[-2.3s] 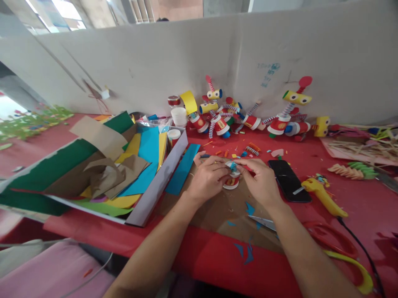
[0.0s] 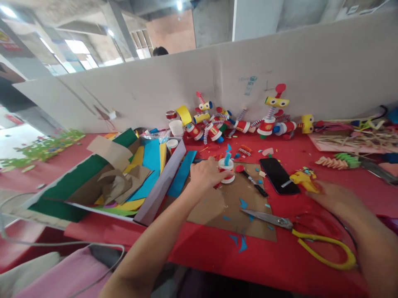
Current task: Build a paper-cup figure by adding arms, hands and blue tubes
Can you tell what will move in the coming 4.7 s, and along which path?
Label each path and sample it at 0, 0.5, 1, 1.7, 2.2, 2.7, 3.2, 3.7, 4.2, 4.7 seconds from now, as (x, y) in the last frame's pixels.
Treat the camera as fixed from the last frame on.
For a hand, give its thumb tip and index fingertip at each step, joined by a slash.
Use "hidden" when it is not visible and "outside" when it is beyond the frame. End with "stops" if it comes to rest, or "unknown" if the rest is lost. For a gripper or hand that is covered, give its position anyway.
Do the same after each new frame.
yellow hot glue gun: (305, 180) (304, 181) (295, 184) (247, 179) (240, 182) (241, 182) (242, 183) (245, 183) (246, 181) (255, 183)
left hand: (233, 173)/(215, 166) (229, 171)/(230, 157) (232, 167)/(223, 161) (226, 154)/(232, 148) (224, 157)/(236, 149) (227, 157)/(236, 154) (227, 158)/(235, 155) (226, 158)/(234, 156) (227, 162)/(234, 158) (223, 161)/(232, 159)
right hand: (304, 190)/(310, 189) (307, 187)/(312, 188) (284, 190)/(290, 205) (247, 189)/(251, 190) (242, 192)/(249, 191) (242, 192)/(249, 188) (242, 194)/(247, 185) (242, 194)/(248, 187) (242, 191)/(247, 193) (250, 191)/(252, 193)

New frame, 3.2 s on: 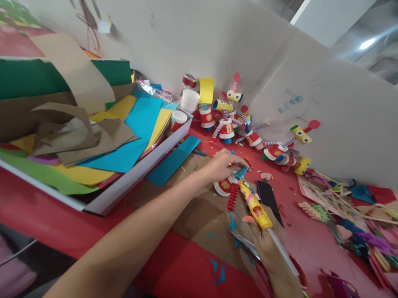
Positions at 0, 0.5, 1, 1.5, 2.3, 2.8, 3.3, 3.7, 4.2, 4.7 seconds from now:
yellow hot glue gun: (256, 209) (257, 210) (269, 210) (301, 222) (318, 224) (309, 220) (317, 224) (349, 241) (320, 232) (350, 247)
left hand: (239, 167)/(249, 169) (239, 167)/(250, 170) (238, 172)/(248, 172) (234, 170)/(246, 171) (239, 170)/(241, 168) (240, 171)/(243, 168) (239, 171)/(241, 169) (236, 172)/(243, 176) (232, 171)/(238, 178) (230, 170)/(238, 180)
right hand: (245, 218)/(247, 206) (244, 217)/(248, 209) (251, 216)/(245, 216) (263, 222)/(252, 218) (264, 216)/(251, 219) (257, 212)/(249, 221) (263, 215)/(252, 220) (299, 228)/(286, 237) (293, 225)/(307, 240) (290, 218)/(284, 211)

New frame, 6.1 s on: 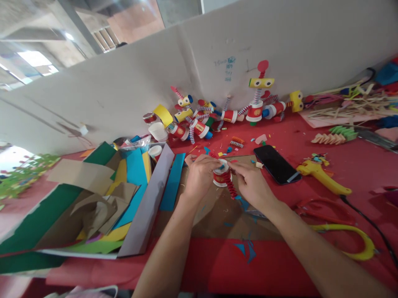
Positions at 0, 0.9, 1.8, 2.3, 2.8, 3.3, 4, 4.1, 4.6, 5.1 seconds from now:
left hand: (212, 165)/(223, 168) (212, 165)/(224, 168) (207, 163)/(218, 156) (213, 179)/(211, 169) (215, 180)/(220, 164) (220, 175)/(212, 165) (220, 175)/(220, 165) (221, 175)/(219, 165) (223, 175)/(211, 160) (222, 174)/(212, 160)
right hand: (238, 172)/(223, 163) (242, 176)/(225, 163) (240, 174)/(225, 163) (237, 171)/(226, 162) (230, 174)/(227, 167) (228, 179)/(224, 174) (223, 165)/(219, 162) (223, 164)/(219, 161) (220, 166)/(216, 170) (220, 166)/(216, 172)

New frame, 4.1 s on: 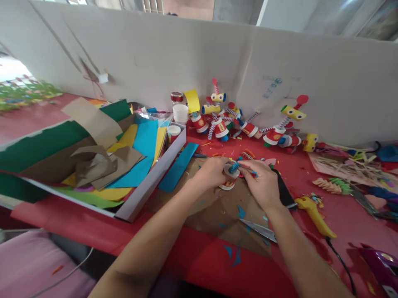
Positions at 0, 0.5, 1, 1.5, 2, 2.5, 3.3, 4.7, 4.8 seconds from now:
left hand: (232, 177)/(232, 168) (233, 178)/(227, 160) (232, 177)/(227, 160) (229, 175)/(227, 162) (235, 177)/(230, 161) (233, 168)/(244, 169) (225, 168)/(238, 170) (223, 158)/(232, 155) (221, 157)/(231, 156)
right hand: (241, 168)/(237, 164) (236, 169)/(229, 171) (235, 169)/(228, 173) (235, 169)/(226, 171) (252, 173)/(248, 164) (244, 177)/(238, 175) (240, 177)/(236, 177) (244, 175)/(239, 173) (244, 175)/(239, 173)

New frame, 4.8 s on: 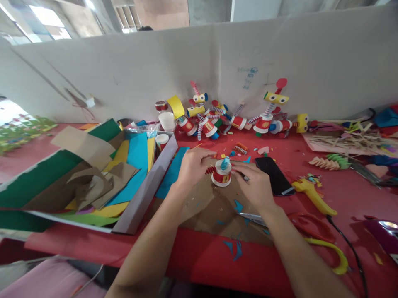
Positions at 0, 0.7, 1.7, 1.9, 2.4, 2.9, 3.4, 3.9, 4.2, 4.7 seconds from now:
left hand: (208, 157)/(218, 155) (220, 173)/(219, 158) (219, 173)/(218, 160) (221, 173)/(219, 164) (219, 173)/(217, 161) (217, 170)/(216, 151) (201, 161)/(204, 163) (210, 177)/(218, 168) (221, 167)/(223, 156) (218, 169)/(221, 157)
right hand: (233, 170)/(228, 169) (229, 166)/(221, 157) (228, 165)/(222, 160) (227, 165)/(219, 165) (228, 165)/(216, 167) (243, 166)/(238, 160) (253, 168)/(247, 163) (263, 163)/(257, 158) (261, 164)/(255, 159) (252, 168)/(245, 164)

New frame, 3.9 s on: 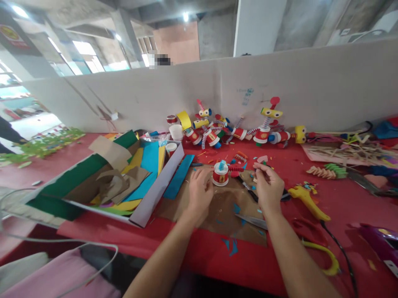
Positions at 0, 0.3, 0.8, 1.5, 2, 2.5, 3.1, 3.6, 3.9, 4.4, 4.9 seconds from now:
left hand: (211, 179)/(218, 171) (221, 171)/(223, 161) (219, 173)/(222, 163) (221, 175)/(217, 155) (210, 168)/(209, 155) (187, 165)/(193, 168) (197, 163)/(201, 160) (221, 175)/(216, 162) (221, 174)/(218, 166) stops
right hand: (257, 168)/(253, 164) (255, 169)/(251, 165) (248, 172)/(242, 169) (246, 173)/(239, 170) (247, 174)/(241, 171) (250, 173)/(245, 174) (251, 169)/(249, 169) (224, 167)/(224, 161) (222, 166)/(221, 166) (220, 165)/(218, 167) (240, 170)/(236, 168)

